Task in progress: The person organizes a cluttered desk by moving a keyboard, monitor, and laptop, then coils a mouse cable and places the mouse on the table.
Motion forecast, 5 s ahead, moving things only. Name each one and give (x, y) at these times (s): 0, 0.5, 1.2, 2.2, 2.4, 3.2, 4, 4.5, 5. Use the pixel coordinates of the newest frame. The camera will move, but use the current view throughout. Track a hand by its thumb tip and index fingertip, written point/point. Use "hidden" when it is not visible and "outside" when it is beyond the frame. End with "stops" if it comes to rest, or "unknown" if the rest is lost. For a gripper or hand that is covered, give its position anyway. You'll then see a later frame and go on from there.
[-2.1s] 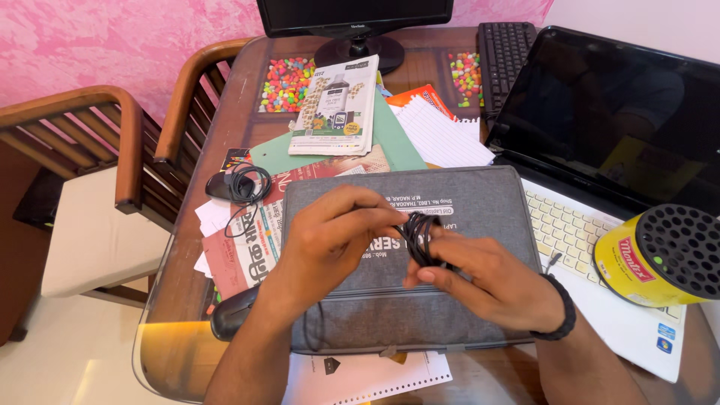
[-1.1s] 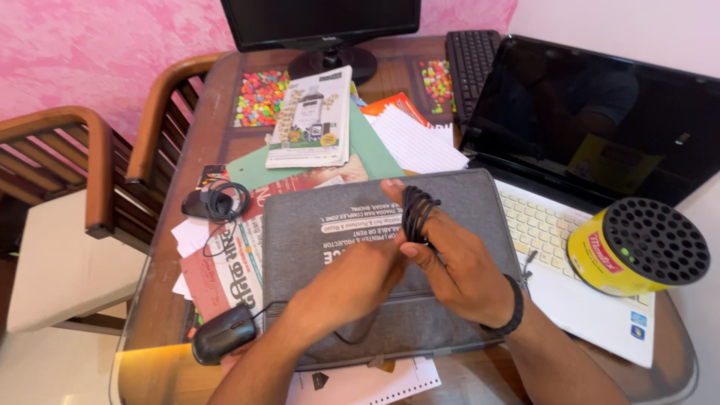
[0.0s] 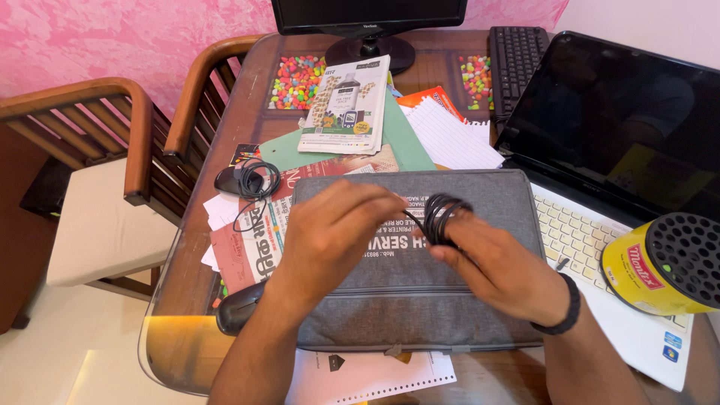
black wired mouse with cable: (238, 309) (243, 309) (283, 302) (361, 321) (367, 323) (365, 318) (378, 280) (430, 255) (427, 272)
left hand: (388, 214)/(399, 202) (410, 235)/(439, 206) (423, 266)/(446, 234) (425, 228)/(369, 149) (402, 217)/(355, 188) (405, 203)/(356, 135) (385, 239)/(400, 223) (382, 182)/(388, 169) (435, 231)/(447, 203)
right hand: (436, 254)/(429, 238) (469, 273)/(445, 272) (474, 216)/(462, 210) (457, 225)/(453, 202) (460, 223)/(455, 199) (456, 221)/(453, 199) (481, 194)/(482, 182) (443, 281)/(426, 273) (534, 203)/(491, 210)

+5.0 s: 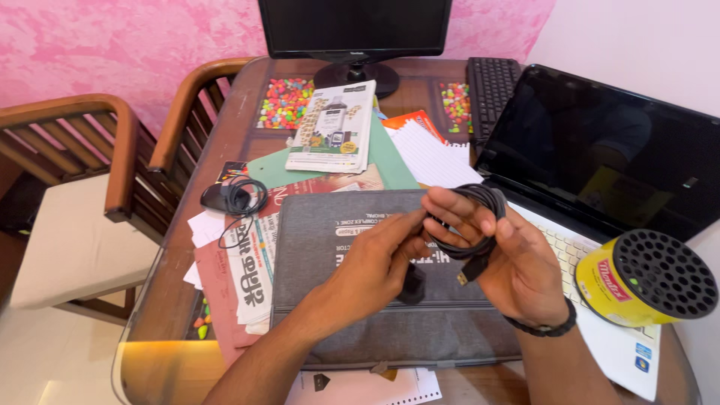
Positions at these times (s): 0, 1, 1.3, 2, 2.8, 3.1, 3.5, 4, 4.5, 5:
black wired mouse with cable: (412, 283) (426, 242) (425, 223) (415, 221) (429, 280) (442, 246) (457, 252) (454, 248) (451, 247) (457, 248)
left hand: (419, 245)/(430, 219) (398, 224)/(406, 199) (422, 251)/(406, 203) (410, 238)/(405, 202) (393, 227)/(399, 192) (413, 223)/(408, 184) (418, 242)/(409, 199) (416, 240)/(409, 226) (374, 224)/(377, 215) (392, 249)/(389, 222)
right hand: (508, 218)/(470, 225) (410, 269)/(411, 236) (416, 254)/(411, 228) (403, 269)/(413, 243) (458, 230)/(445, 199) (469, 221)/(464, 200) (474, 211)/(477, 189) (467, 211)/(469, 190) (449, 215)/(452, 191) (440, 214)/(440, 195)

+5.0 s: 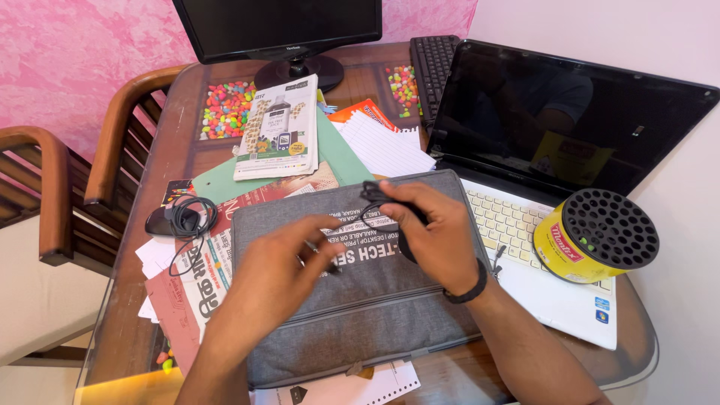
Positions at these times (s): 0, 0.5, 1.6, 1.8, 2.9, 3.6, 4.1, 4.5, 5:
black wired mouse with cable: (408, 239) (400, 264) (377, 271) (379, 268) (394, 253) (393, 251) (401, 267) (414, 282) (425, 297)
left hand: (341, 250)/(335, 222) (326, 218)/(333, 196) (338, 208)/(334, 196) (346, 214)/(327, 199) (347, 236)/(341, 221) (369, 246)/(356, 219) (364, 218)/(355, 191) (366, 223)/(360, 202) (361, 247)/(357, 231)
right hand: (387, 206)/(384, 186) (374, 244)/(362, 225) (372, 248)/(364, 231) (373, 245)/(365, 224) (382, 219)/(382, 203) (385, 210)/(392, 197) (379, 216)/(379, 207) (382, 228)/(381, 221) (383, 250)/(380, 244)

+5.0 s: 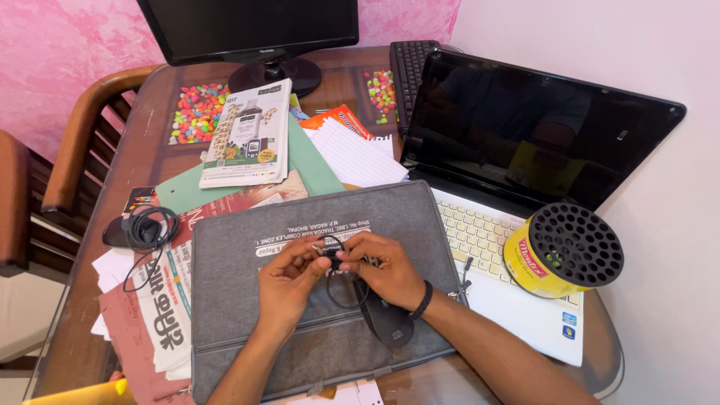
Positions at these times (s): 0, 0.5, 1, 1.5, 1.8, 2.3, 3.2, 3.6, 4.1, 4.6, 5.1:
black wired mouse with cable: (387, 315) (387, 321) (386, 324) (388, 332) (386, 334) (384, 338) (382, 335) (382, 334) (379, 330) (376, 327) (367, 313)
left hand: (324, 262)/(320, 245) (336, 254)/(333, 236) (324, 244)/(325, 249) (307, 285)/(312, 275) (305, 286)/(304, 274) (305, 291)/(293, 273) (299, 264)/(308, 261) (306, 268)/(320, 253) (309, 274)/(316, 248) (308, 263)/(311, 238) (304, 250)/(315, 233)
right hand: (346, 266)/(343, 259) (352, 269)/(342, 269) (348, 270)/(339, 267) (342, 288)/(334, 283) (335, 295)/(330, 288) (332, 299)/(327, 295) (334, 285)/(330, 268) (336, 279)/(337, 262) (341, 274)/(337, 259) (345, 264)/(339, 251) (365, 247)/(359, 241)

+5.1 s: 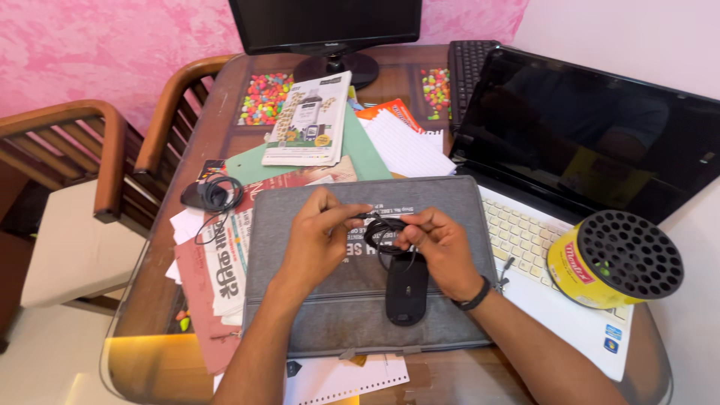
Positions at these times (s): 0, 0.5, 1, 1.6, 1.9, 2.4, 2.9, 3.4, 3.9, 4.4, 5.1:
black wired mouse with cable: (406, 289) (409, 285) (416, 288) (417, 291) (405, 277) (399, 241) (388, 252) (388, 253) (385, 250) (401, 245) (395, 245)
left hand: (354, 223)/(366, 208) (333, 214)/(343, 201) (376, 254)/(378, 219) (376, 255)/(372, 231) (353, 249)/(345, 226) (331, 247)/(327, 225) (349, 251)/(334, 229) (362, 251)/(350, 229) (364, 249)/(351, 228) (354, 247)/(338, 227) (352, 245)/(338, 225)
right hand: (409, 229)/(403, 223) (415, 232)/(410, 227) (410, 233)/(404, 228) (404, 241)/(392, 232) (380, 268)/(382, 219) (387, 267)/(387, 206) (380, 265)/(388, 202) (384, 255)/(393, 210) (383, 256)/(395, 211) (404, 243)/(392, 213) (411, 229)/(395, 224)

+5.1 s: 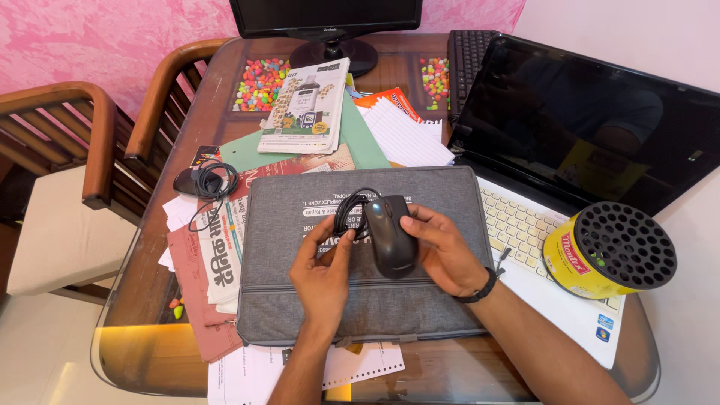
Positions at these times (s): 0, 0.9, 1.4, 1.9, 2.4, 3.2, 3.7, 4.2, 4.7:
black wired mouse with cable: (391, 236) (370, 221) (336, 217) (352, 224) (353, 222) (386, 210) (403, 209) (408, 209) (399, 193)
left hand: (349, 236)/(334, 216) (366, 239)/(341, 206) (329, 230)/(307, 207) (346, 235)/(324, 214) (347, 238)/(325, 214) (385, 229)/(358, 188) (403, 232)/(377, 188) (414, 234)/(382, 192) (390, 177)/(387, 167)
right hand: (408, 220)/(392, 215) (388, 223)/(391, 200) (368, 309)/(349, 305) (333, 329)/(322, 319) (305, 345)/(291, 332) (399, 215)/(392, 189) (429, 198)/(408, 185) (430, 193)/(412, 186) (422, 177)/(406, 169)

